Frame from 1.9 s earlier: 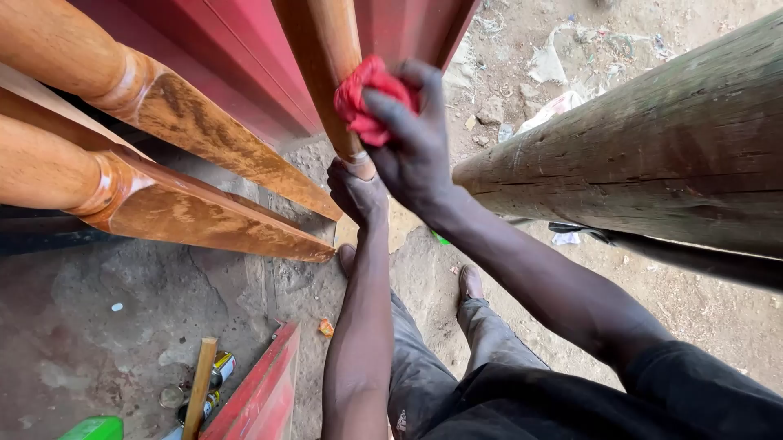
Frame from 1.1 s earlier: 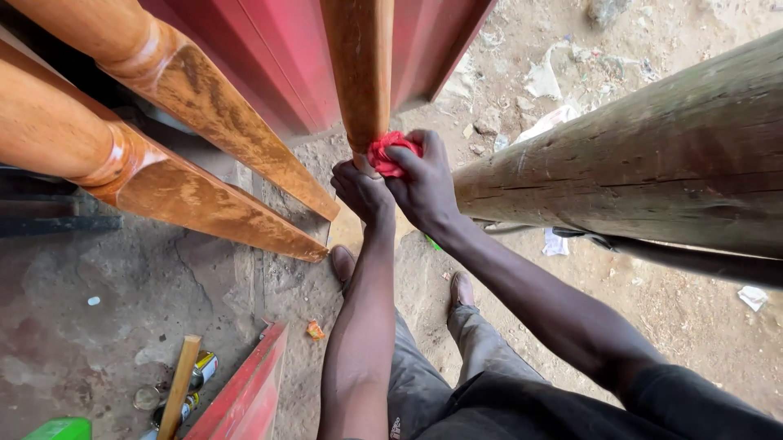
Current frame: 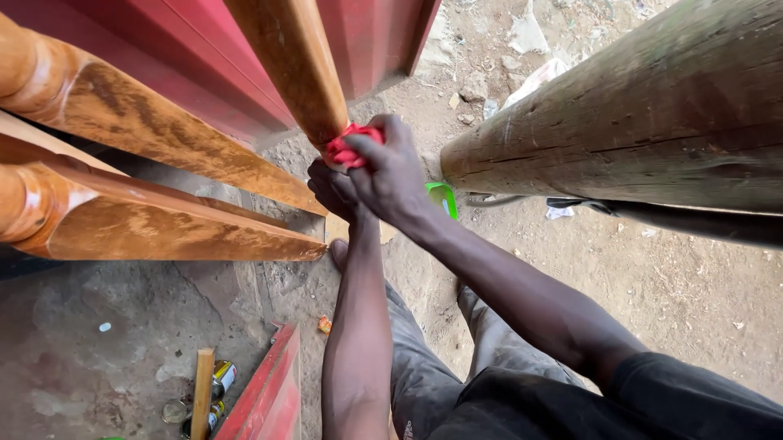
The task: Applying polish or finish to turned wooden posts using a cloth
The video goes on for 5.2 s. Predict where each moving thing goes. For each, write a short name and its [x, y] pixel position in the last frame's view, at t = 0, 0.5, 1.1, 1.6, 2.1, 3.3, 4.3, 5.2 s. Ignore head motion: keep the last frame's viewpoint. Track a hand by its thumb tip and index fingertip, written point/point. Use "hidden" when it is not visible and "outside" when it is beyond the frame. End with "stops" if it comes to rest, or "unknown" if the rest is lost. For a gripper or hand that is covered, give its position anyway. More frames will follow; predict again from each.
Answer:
red cloth: [351, 145] [361, 113] [350, 150] [355, 125] [362, 143] [353, 107] [352, 139] [350, 109]
turned wooden post: [317, 104] [308, 119] [296, 120] [294, 118] [302, 120] [280, 122] [279, 105] [274, 115]
left hand: [344, 157]/[333, 163] [360, 178]/[328, 154] [358, 180]/[338, 150] [362, 189]/[352, 166] [389, 194]/[379, 171] [362, 192]/[355, 171] [376, 187]/[372, 166] [352, 187]/[351, 167]
right hand: [350, 161]/[345, 142] [350, 116]/[332, 112] [341, 157]/[344, 142] [347, 140]/[344, 116] [361, 150]/[358, 128] [347, 111]/[344, 94] [350, 141]/[355, 127] [346, 105]/[353, 100]

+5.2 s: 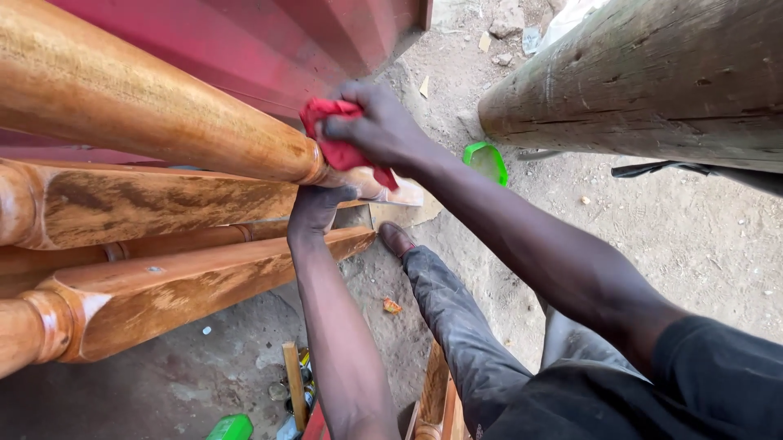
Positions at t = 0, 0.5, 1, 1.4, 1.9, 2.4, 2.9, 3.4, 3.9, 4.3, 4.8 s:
red cloth: [335, 137] [326, 131] [307, 135] [339, 132] outside [305, 111] [451, 151] [536, 197] [496, 192] [481, 179] [494, 184]
turned wooden post: [267, 149] [256, 154] [233, 157] [252, 155] [222, 142] [224, 134] [268, 150] [324, 161] [402, 191] [384, 190] [360, 169]
left hand: [367, 205]/[362, 181] [353, 202]/[350, 179] [349, 207]/[360, 185] [368, 188]/[343, 165] [353, 164]/[330, 162] [357, 171]/[324, 149] [365, 165]/[337, 154] [351, 145]/[314, 166] [369, 170]/[365, 185] [388, 160]/[364, 179] [410, 194]/[374, 199]
right hand: [330, 133]/[335, 126] [304, 128]/[315, 121] [279, 128]/[283, 124] [330, 149]/[330, 121] outside [297, 138]/[301, 94] [440, 146]/[445, 133] [529, 192]/[528, 180] [498, 198]/[499, 191] [481, 183]/[482, 175] [502, 181]/[496, 179]

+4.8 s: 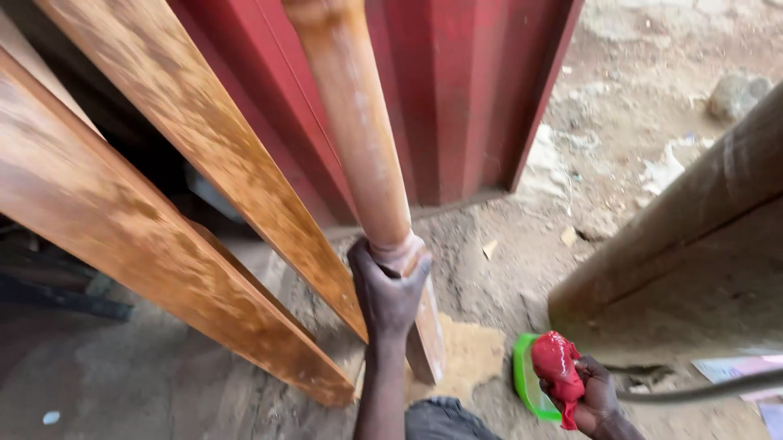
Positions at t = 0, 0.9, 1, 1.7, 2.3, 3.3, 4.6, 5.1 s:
red cloth: [557, 367] [394, 247] [393, 235] [398, 216] [398, 261] [331, 85] [288, 117] [346, 148]
turned wooden post: [374, 177] [362, 124] [358, 121] [365, 138] [383, 158] [401, 186] [405, 200] [404, 195]
left hand: [429, 261]/[372, 238] [419, 270]/[367, 257] [425, 263]/[365, 258] [429, 277]/[356, 256] [427, 288]/[368, 279] [441, 290]/[392, 281] [437, 302]/[391, 298] [442, 288]/[390, 291]
right hand: [570, 367]/[561, 361] [403, 262]/[394, 253] [391, 241]/[382, 232] [406, 233]/[394, 232] [408, 271]/[397, 272] [401, 108]/[356, 91] [369, 128]/[318, 135] [378, 141]/[344, 156]

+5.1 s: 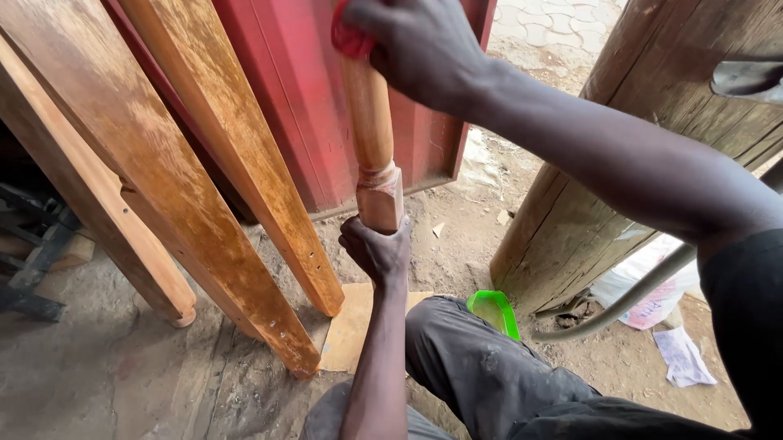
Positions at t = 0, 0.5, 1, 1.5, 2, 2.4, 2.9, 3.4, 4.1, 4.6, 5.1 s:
red cloth: [349, 33] [427, 145] [426, 207] [430, 180] [376, 185] [384, 184] [397, 175] [399, 162] [395, 166] [389, 163] [387, 170]
turned wooden post: [373, 137] [371, 143] [368, 147] [359, 146] [368, 139] [367, 142] [366, 149] [362, 150] [355, 156] [350, 155] [354, 145]
left hand: [407, 218]/[363, 222] [407, 226]/[359, 213] [409, 209]/[337, 200] [398, 217]/[352, 214] [406, 215]/[350, 214] [408, 221]/[350, 211] [404, 230]/[356, 220] [398, 230]/[353, 222] [390, 234]/[350, 219] [386, 240]/[352, 212] [396, 233]/[348, 220]
right hand: [370, 32]/[348, 35] [434, 156]/[430, 130] [426, 207]/[442, 186] [436, 192]/[431, 157] [379, 187]/[366, 172] [386, 189]/[375, 174] [403, 171]/[394, 160] [403, 161]/[394, 153] [400, 160]/[387, 150] [395, 161]/[382, 153] [390, 185]/[384, 172]

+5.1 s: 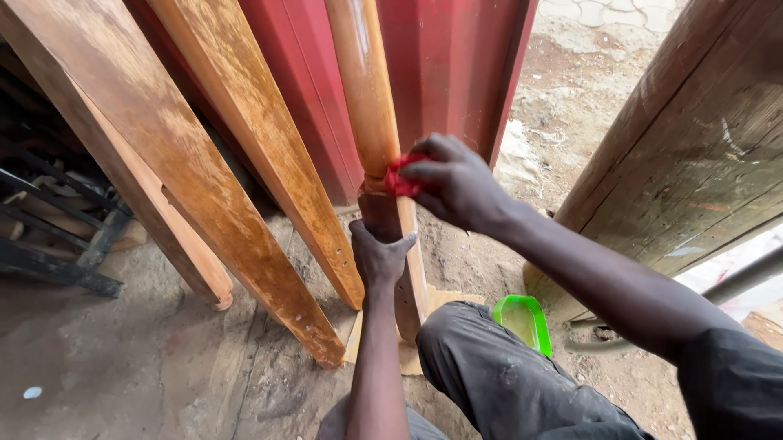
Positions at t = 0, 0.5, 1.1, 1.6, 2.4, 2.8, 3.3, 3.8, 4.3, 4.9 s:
red cloth: [403, 176] outside [393, 192] [406, 167] [386, 86] [391, 195] outside outside outside outside
turned wooden post: [377, 144] [371, 146] [366, 146] [362, 156] [365, 158] [365, 156] [364, 157] [363, 153] [373, 150] [372, 148]
left hand: [416, 235]/[369, 220] [408, 240]/[374, 206] [411, 232]/[366, 200] [407, 233]/[362, 226] [408, 235]/[369, 228] [409, 240]/[370, 225] [404, 248]/[375, 226] [405, 245]/[370, 228] [416, 231]/[367, 235] [414, 233]/[371, 235]
right hand: [405, 192]/[399, 178] outside [396, 208]/[390, 200] [414, 183]/[408, 172] [391, 82]/[383, 68] [393, 200]/[385, 191] outside outside outside outside

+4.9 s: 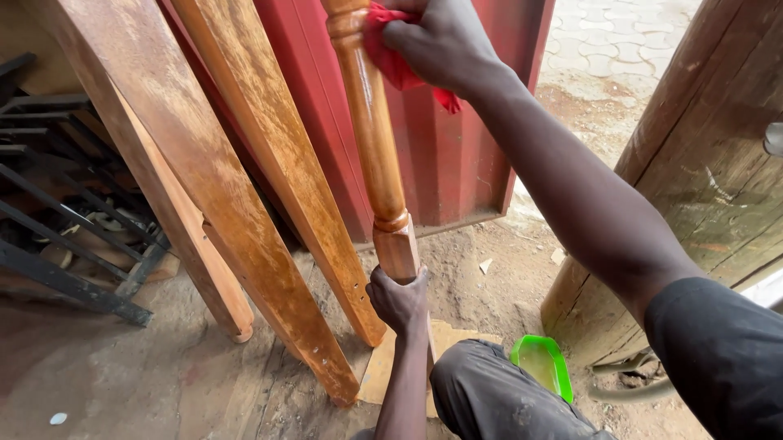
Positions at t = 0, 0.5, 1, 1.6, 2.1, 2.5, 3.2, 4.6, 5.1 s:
red cloth: [391, 51] [384, 59] [388, 35] [374, 60] [393, 30] [367, 41] [380, 46] [391, 218] [382, 235]
turned wooden post: [385, 189] [379, 195] [380, 186] [376, 192] [374, 192] [375, 190] [378, 195] [372, 180] [375, 190]
left hand: [424, 268]/[383, 270] [420, 274]/[369, 251] stops
right hand: [398, 32]/[400, 48] [387, 41]/[373, 40] [388, 14]/[368, 5] [396, 49]/[370, 52] [403, 22]/[395, 33] [380, 33]/[385, 53] [383, 32]/[378, 46] [402, 214]/[396, 219] [388, 228]/[384, 233]

